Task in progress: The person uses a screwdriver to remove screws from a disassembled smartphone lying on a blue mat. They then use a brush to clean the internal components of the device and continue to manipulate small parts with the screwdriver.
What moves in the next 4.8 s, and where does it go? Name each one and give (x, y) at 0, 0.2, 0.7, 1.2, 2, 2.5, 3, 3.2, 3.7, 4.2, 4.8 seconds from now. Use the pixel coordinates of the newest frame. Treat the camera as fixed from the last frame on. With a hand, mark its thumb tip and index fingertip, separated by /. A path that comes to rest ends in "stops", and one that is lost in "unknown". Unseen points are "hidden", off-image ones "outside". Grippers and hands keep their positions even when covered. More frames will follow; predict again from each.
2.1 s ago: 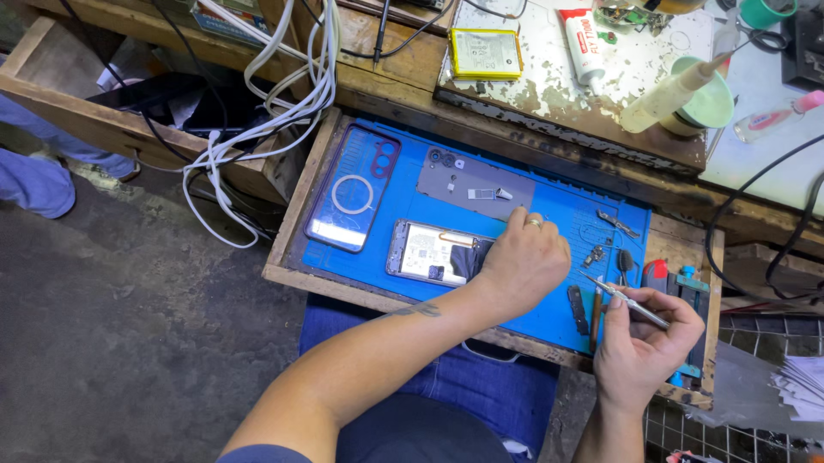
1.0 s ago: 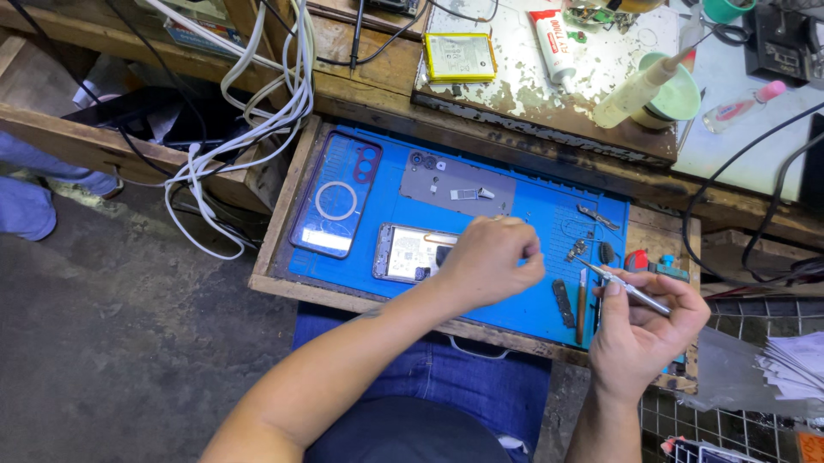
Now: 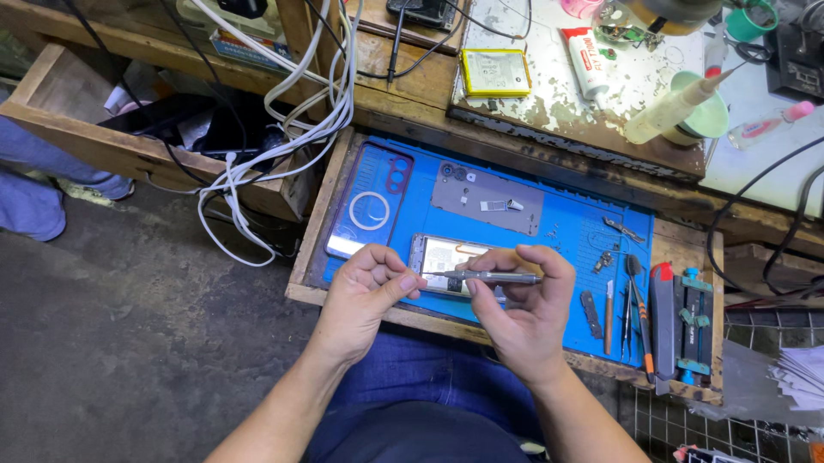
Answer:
silver precision screwdriver: (489, 277) (485, 279) (483, 252) (440, 232) (420, 240) (414, 244) (416, 243) (415, 244) hidden hidden (659, 250)
left hand: (411, 277)/(403, 266) (411, 274)/(404, 264) (416, 272)/(412, 264) (407, 255)/(417, 236) (396, 262)/(407, 236) (424, 315)/(415, 271) (425, 313)/(415, 271) (424, 314)/(415, 270) (425, 313)/(415, 270) (426, 311)/(417, 267) (480, 285)/(480, 263)
right hand: (473, 290)/(519, 248) (467, 293)/(512, 252) (466, 269)/(505, 219) (431, 243)/(442, 215) (422, 252)/(429, 239) (410, 238)/(423, 221) (428, 244)/(431, 234) (423, 245)/(422, 232) (426, 242)/(425, 232) (428, 244)/(422, 228) (649, 254)/(672, 248)

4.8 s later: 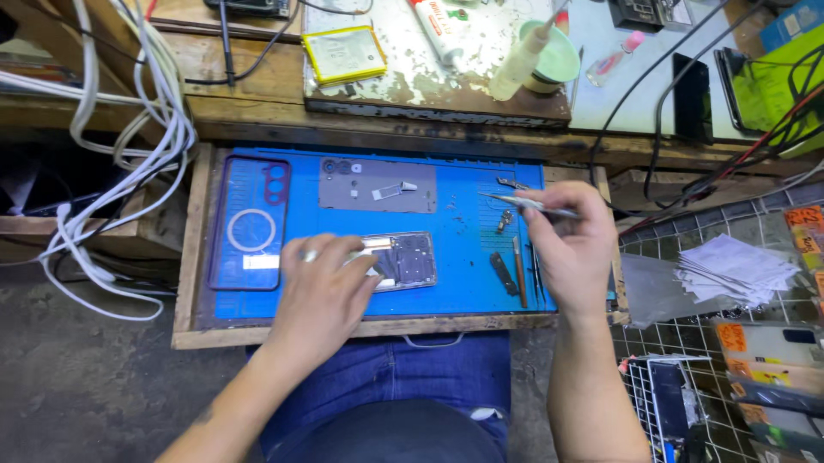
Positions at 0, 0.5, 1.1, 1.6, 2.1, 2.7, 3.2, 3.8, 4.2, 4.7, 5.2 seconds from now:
silver precision screwdriver: (530, 205) (577, 244) (558, 249) (555, 244) (458, 251) (423, 259) (390, 255) (344, 251) (324, 255) (312, 263) (295, 268)
left hand: (379, 283)/(374, 261) (454, 230)/(453, 234) (456, 227)/(452, 227) (466, 242)/(456, 244) (382, 284)/(381, 285) (361, 288)/(359, 288) (331, 283)/(328, 285) (311, 286)/(308, 281) (295, 296)/(309, 274) (296, 299)/(309, 274) (325, 333)/(304, 294)
right hand: (524, 210)/(541, 200) (563, 246)/(604, 233) (547, 252)/(587, 236) (541, 240)/(583, 234) (444, 266)/(493, 220) (410, 274)/(447, 223) (380, 273)/(414, 218) (343, 267)/(350, 219) (326, 266)/(322, 226) (313, 274)/(309, 252) (306, 274)/(314, 260)

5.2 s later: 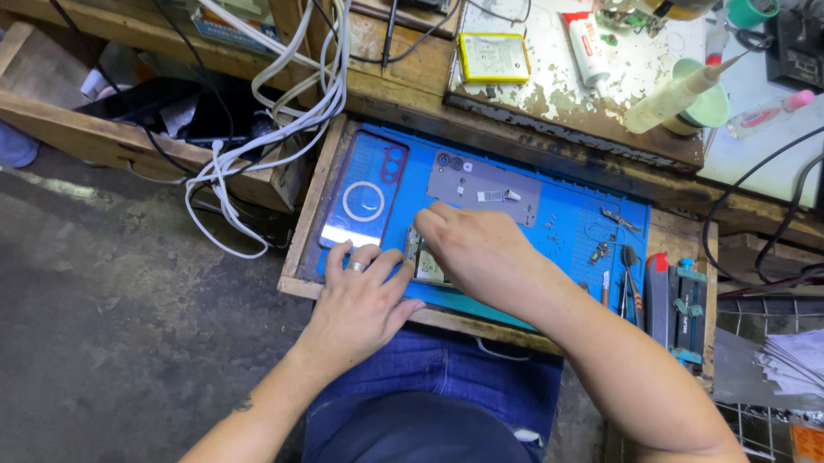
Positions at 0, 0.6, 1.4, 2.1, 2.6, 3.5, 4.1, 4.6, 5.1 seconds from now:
silver precision screwdriver: (418, 240) hidden hidden hidden (688, 261) (682, 308) (567, 273) (540, 271) (500, 232)
left hand: (419, 309)/(409, 267) (423, 311)/(410, 266) (424, 309)/(412, 265) (425, 308)/(412, 265) (497, 275)/(502, 257) (571, 276)/(560, 272) (477, 281)/(471, 285) (460, 272)/(459, 280) (438, 247)/(436, 245)
right hand: (428, 248)/(437, 238) (413, 240)/(436, 239) (423, 244)/(429, 232) (433, 242)/(440, 229) (685, 260)/(710, 266) (664, 301)/(711, 309) (545, 284)/(606, 249) (521, 283)/(580, 248) (484, 249)/(526, 208)

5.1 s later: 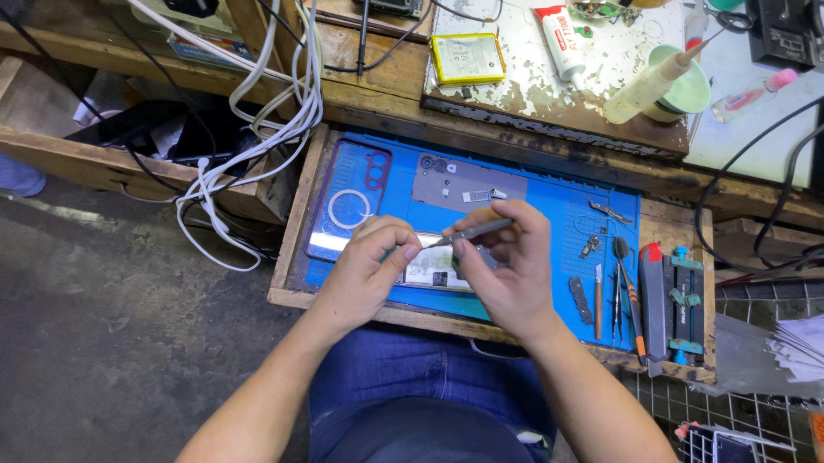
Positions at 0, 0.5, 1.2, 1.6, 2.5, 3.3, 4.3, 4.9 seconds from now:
silver precision screwdriver: (472, 231) (426, 228) (419, 233) (418, 233) hidden hidden hidden (648, 270)
left hand: (416, 249)/(414, 248) (382, 264)/(400, 242) (381, 269)/(401, 245) (381, 270)/(400, 244) (370, 296)/(385, 267) (367, 303)/(380, 270) (377, 297)/(383, 269) (539, 264)/(539, 263)
right hand: (460, 249)/(495, 206) (421, 240)/(433, 202) (416, 243)/(421, 210) (415, 244)/(422, 211) (395, 237)/(417, 229) (408, 241)/(421, 236) (416, 233)/(414, 220) (642, 271)/(657, 266)

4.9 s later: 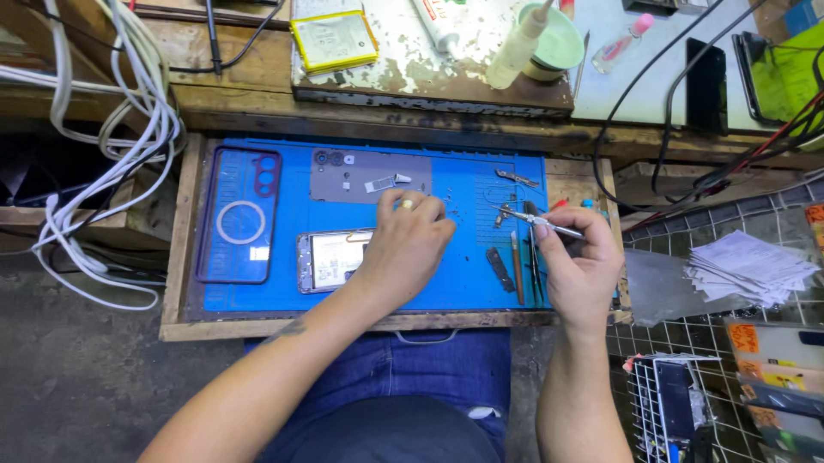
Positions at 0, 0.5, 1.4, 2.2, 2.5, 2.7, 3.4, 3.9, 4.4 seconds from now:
silver precision screwdriver: (543, 224) (546, 233) (436, 276) (398, 281) (331, 263) (304, 258) (298, 254) (281, 261) hidden
left hand: (443, 239)/(443, 238) (456, 223)/(451, 226) (372, 318)/(367, 311) (336, 317)/(329, 316) (294, 305)/(287, 297) (282, 295)/(277, 288) (271, 296)/(283, 268) (263, 304)/(268, 274) (274, 320)/(269, 293)
right hand: (538, 225)/(551, 218) (543, 237)/(561, 232) (428, 290)/(463, 236) (392, 297)/(423, 241) (329, 285)/(336, 228) (306, 276)/(302, 223) (302, 268)/(293, 227) (288, 273)/(281, 256) (268, 268)/(299, 260)

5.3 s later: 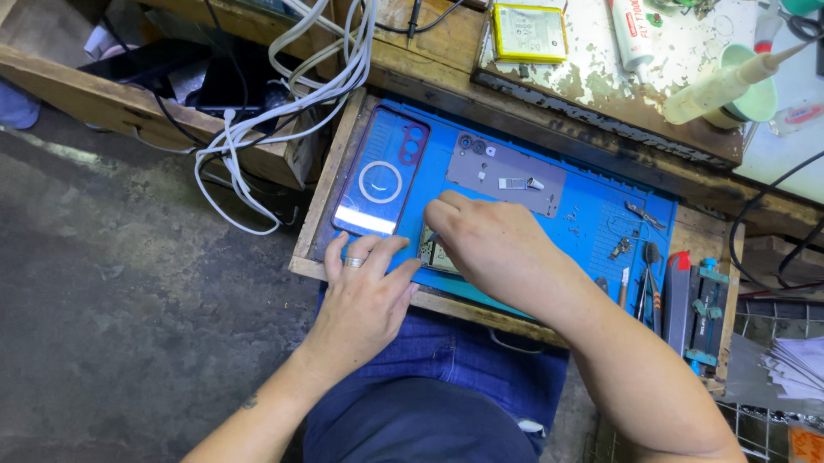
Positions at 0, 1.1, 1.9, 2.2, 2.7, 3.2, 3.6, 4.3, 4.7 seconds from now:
silver precision screwdriver: hidden hidden hidden hidden hidden hidden (443, 226) (699, 304) (685, 306)
left hand: (412, 292)/(416, 263) (426, 302)/(420, 262) (427, 302)/(421, 263) (426, 303)/(421, 263) (428, 304)/(421, 263) (427, 305)/(420, 264) (425, 304)/(419, 264) (586, 257)/(582, 259) (591, 252)/(583, 251)
right hand: (439, 241)/(443, 229) (440, 241)/(443, 229) (436, 239)/(448, 234) (435, 241)/(452, 231) (433, 233)/(460, 232) (432, 235)/(458, 233) (468, 238)/(467, 222) (682, 302)/(746, 298) (667, 305)/(727, 303)

